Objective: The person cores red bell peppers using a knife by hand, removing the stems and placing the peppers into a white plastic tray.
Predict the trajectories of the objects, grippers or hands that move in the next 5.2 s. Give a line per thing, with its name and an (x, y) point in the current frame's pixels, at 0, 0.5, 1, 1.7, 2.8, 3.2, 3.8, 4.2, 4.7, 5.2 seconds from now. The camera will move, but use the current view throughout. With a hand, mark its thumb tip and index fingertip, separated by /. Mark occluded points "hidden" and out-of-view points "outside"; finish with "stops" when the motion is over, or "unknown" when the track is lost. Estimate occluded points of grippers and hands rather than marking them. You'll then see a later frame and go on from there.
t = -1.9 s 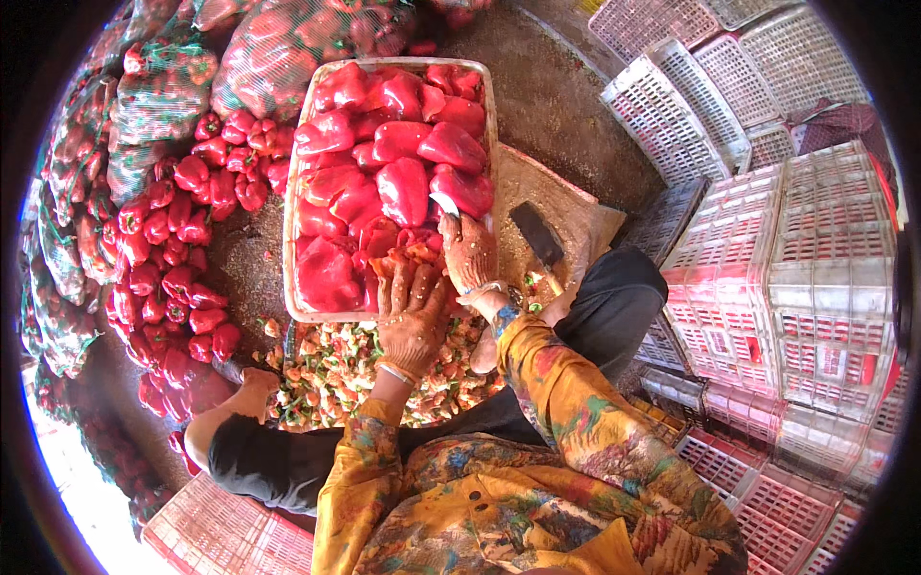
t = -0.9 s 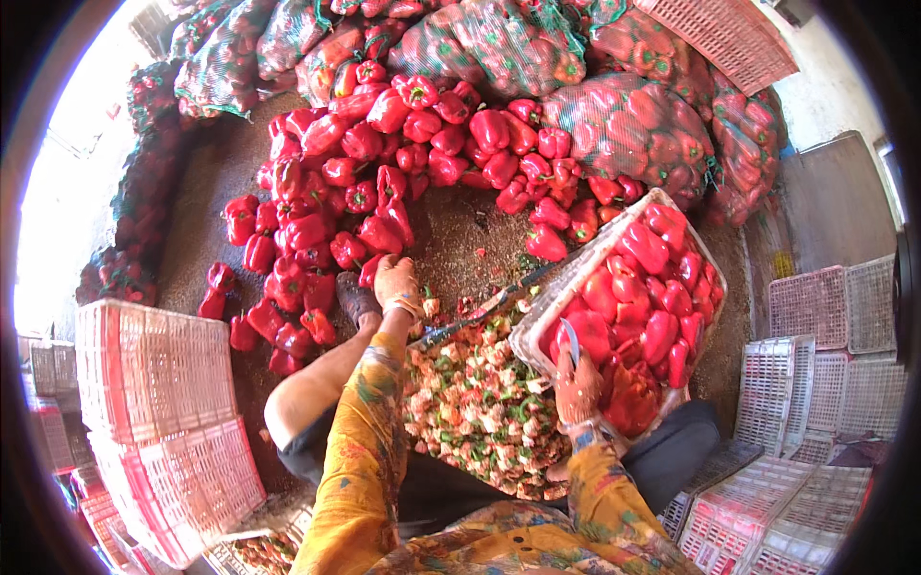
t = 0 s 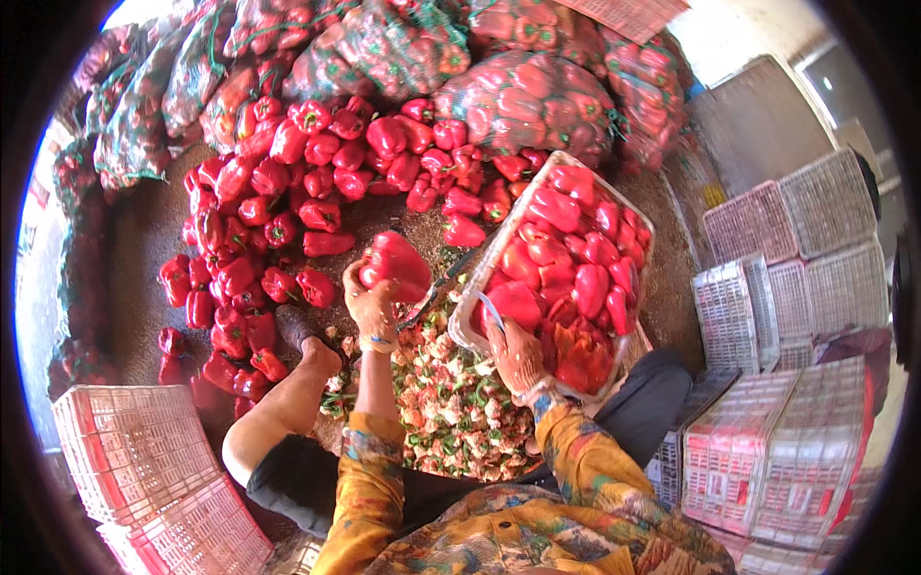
small curved knife: (492, 313) (519, 367) (582, 317) (585, 388) (656, 267) (603, 324) (633, 300) (614, 293) (652, 307) (620, 300)
large red bell pepper: (396, 267) (483, 313) (541, 327) (557, 339) (609, 275) (587, 297) (581, 299) (586, 304) (580, 299) hidden
left hand: (390, 280)/(365, 258) (479, 337)/(462, 297) (530, 349)/(532, 306) (552, 334)/(557, 298) (525, 364)/(519, 354) (523, 338)/(522, 326) (579, 311)/(564, 279) (575, 328)/(568, 302) (569, 311)/(568, 277) (584, 323)/(585, 281)
right hand: (491, 326)/(492, 327) (524, 387)/(527, 383) (560, 359)/(573, 311) (595, 348)/(585, 340) (626, 302)/(647, 273) (622, 337)/(610, 323) (616, 307)/(617, 302) (598, 301)/(594, 300) (634, 305)/(630, 302) (606, 306)/(602, 306)

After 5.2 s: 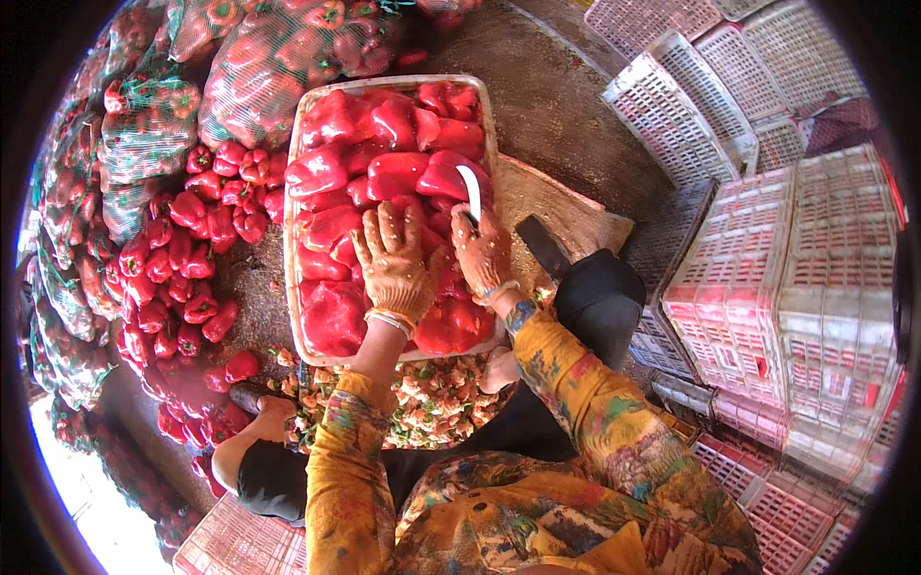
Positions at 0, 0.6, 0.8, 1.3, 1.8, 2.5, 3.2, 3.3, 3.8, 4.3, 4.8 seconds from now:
small curved knife: (472, 193) (467, 172) (470, 174) (463, 177) (458, 195) (467, 230) (365, 80) (353, 92) (356, 110) (368, 123) (355, 118)
left hand: (440, 250)/(408, 205) (355, 248)/(331, 224) (274, 302)/(266, 291) (293, 347)/(291, 339) (381, 288)/(356, 252) (396, 309)/(374, 272) (340, 118)/(318, 105) (343, 124)/(322, 109) (354, 137)/(333, 116) (324, 159)/(292, 144) (314, 168)/(285, 157)
right hand: (455, 214)/(455, 212) (454, 188)/(457, 191) (453, 194)/(453, 183) (445, 191)/(453, 181) (443, 223)/(447, 215) (452, 244)/(457, 232) (355, 93)/(364, 105) (345, 103)/(355, 108) (349, 122)/(356, 123) (372, 132)/(379, 132) (361, 128)/(366, 133)

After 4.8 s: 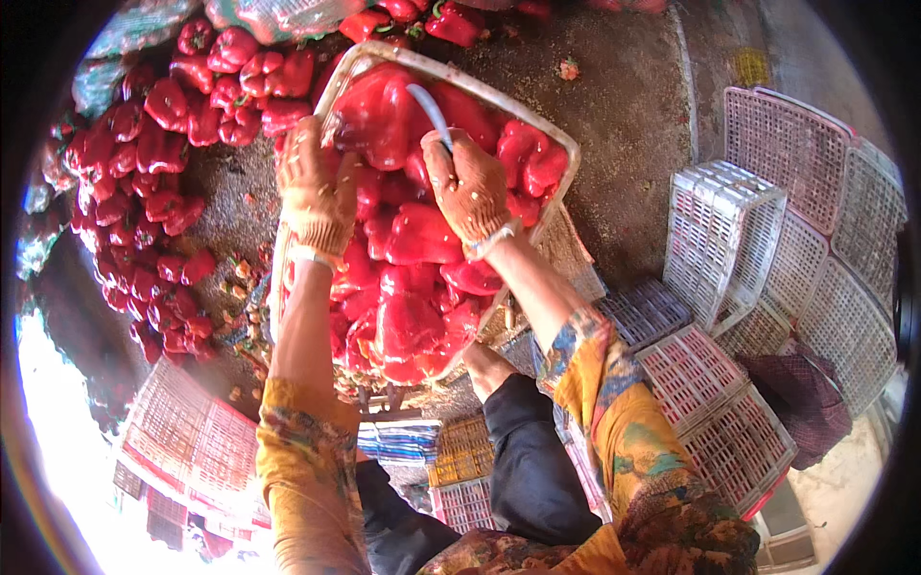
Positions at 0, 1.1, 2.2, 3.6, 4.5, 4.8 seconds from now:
small curved knife: (432, 115) (497, 191) (521, 183) (358, 278) (399, 321) (393, 309)
red bell pepper with green stem: hidden hidden hidden (253, 310) (328, 329) (359, 344)
left hand: (349, 155)/(316, 117) (434, 269)/(396, 233) (236, 262)/(234, 251) (249, 330)/(233, 269) (323, 331)/(308, 282) (349, 350)/(353, 307)
right hand: (431, 142)/(434, 143) (477, 211)/(476, 212) (501, 194)/(514, 182) (349, 313)/(351, 301) (377, 353)/(391, 318) (375, 360)/(380, 327)

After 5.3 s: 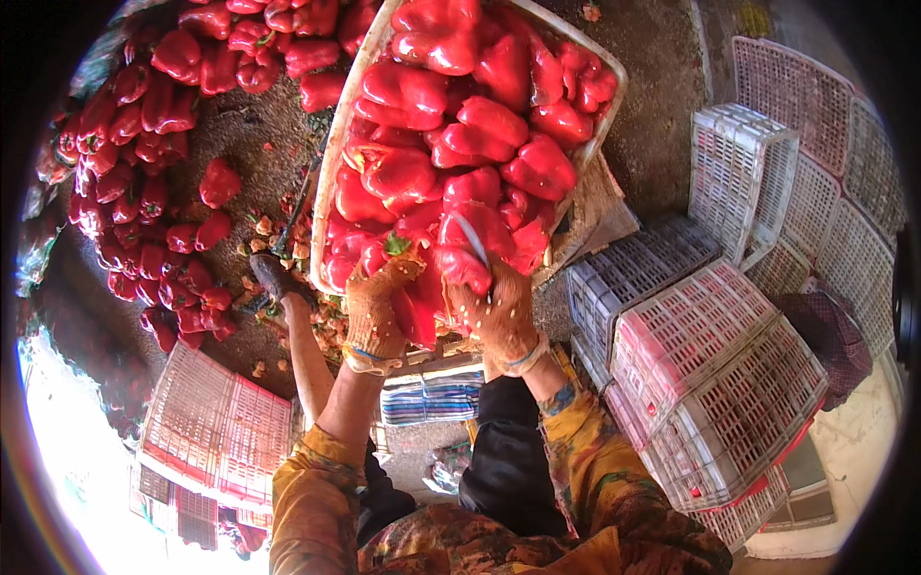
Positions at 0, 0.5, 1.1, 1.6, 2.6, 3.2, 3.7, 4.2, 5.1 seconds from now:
small curved knife: (473, 244) (566, 177) (396, 240) (410, 260) (449, 122) (438, 154) (536, 200) (629, 295) hidden
red bell pepper with green stem: (417, 280) (345, 298) (376, 269) (388, 287) hidden hidden hidden hidden hidden
left hand: (402, 260)/(411, 245) (323, 285)/(324, 267) (402, 275)/(351, 237) (415, 302)/(402, 256) (380, 122)/(343, 97) (361, 118)/(327, 94) (444, 217)/(398, 157) (431, 201)/(387, 151) (504, 218)/(478, 200)
right hand: (450, 284)/(454, 260) (502, 227)/(529, 204) (386, 271)/(392, 225) (407, 297)/(404, 244) (421, 139)/(421, 141) (421, 170)/(423, 163) (523, 200)/(555, 190) (622, 307)/(602, 291) (718, 398)/(710, 391)

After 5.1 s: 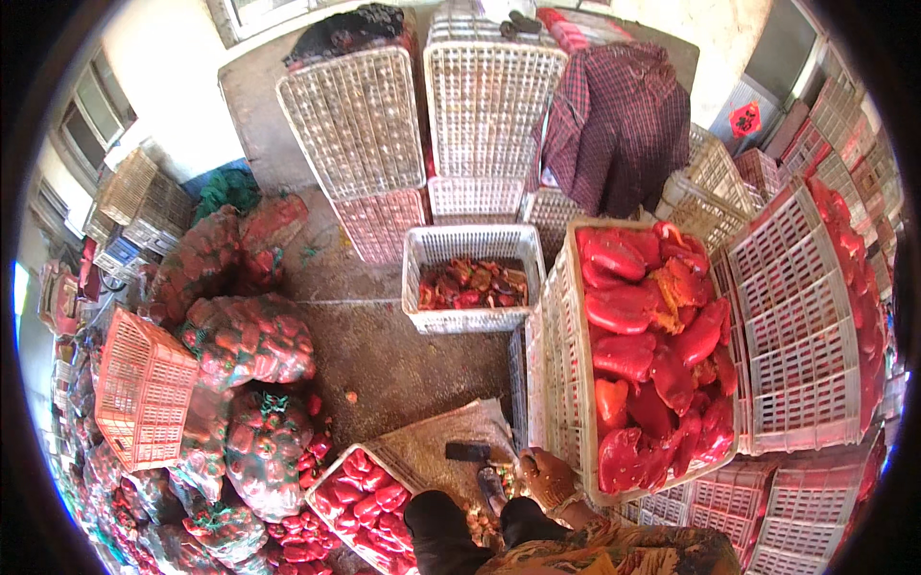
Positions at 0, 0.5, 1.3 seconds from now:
left hand: (373, 536)/(370, 536) (353, 536)/(355, 538) (326, 473)/(318, 469)
right hand: (522, 460)/(526, 457) (513, 446)/(518, 444) (423, 344)/(433, 342)

